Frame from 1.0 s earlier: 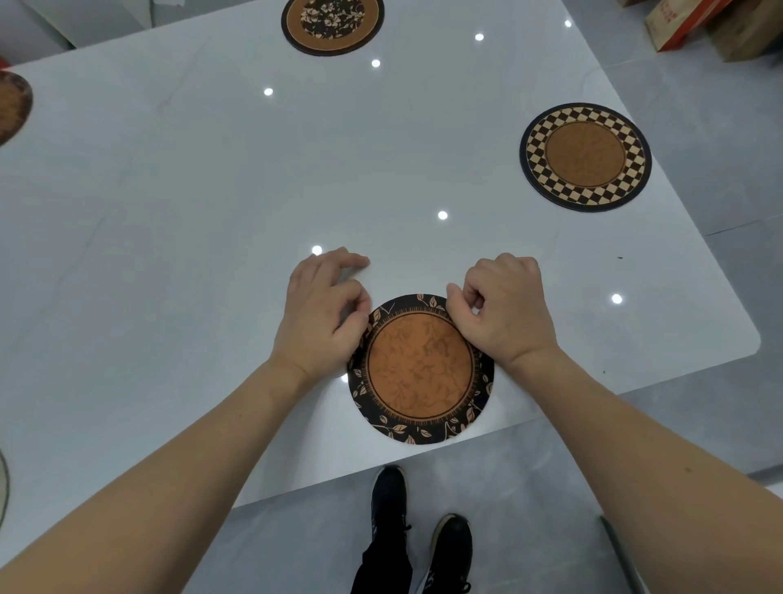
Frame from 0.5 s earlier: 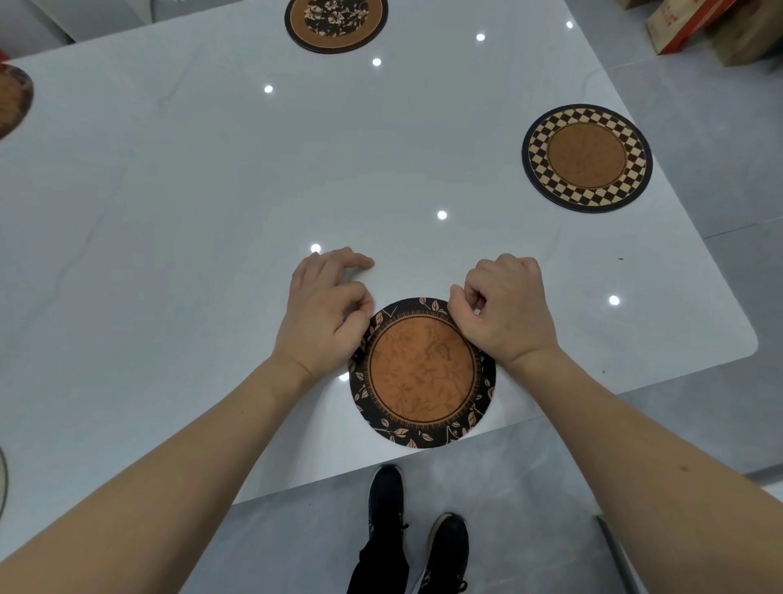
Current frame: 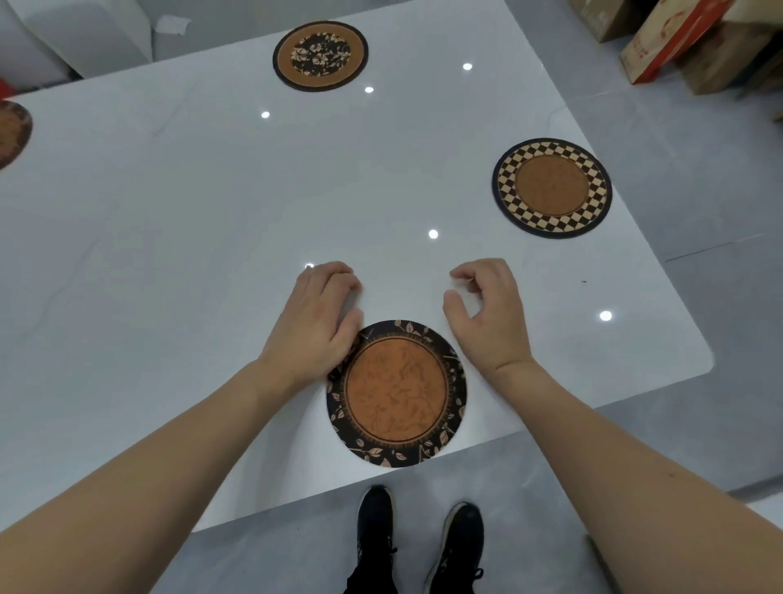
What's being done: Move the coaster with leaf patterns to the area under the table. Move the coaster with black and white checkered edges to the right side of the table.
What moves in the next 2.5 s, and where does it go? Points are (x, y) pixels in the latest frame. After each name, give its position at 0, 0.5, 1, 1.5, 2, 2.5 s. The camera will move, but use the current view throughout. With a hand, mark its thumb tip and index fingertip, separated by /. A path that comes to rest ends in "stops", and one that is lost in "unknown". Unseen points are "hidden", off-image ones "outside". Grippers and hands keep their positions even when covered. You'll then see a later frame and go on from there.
round coaster with checkered rim: (552, 186) (559, 183) (546, 157) (539, 147) stops
left hand: (354, 307)/(357, 287) (512, 217)/(501, 161) (501, 179)/(486, 138) (509, 180)/(480, 130) (508, 180)/(480, 131) (501, 172)/(474, 124)
right hand: (450, 290)/(449, 275) (563, 238)/(611, 192) (552, 206)/(593, 168) (548, 196)/(587, 156) (548, 197)/(587, 157) (560, 192)/(591, 147)

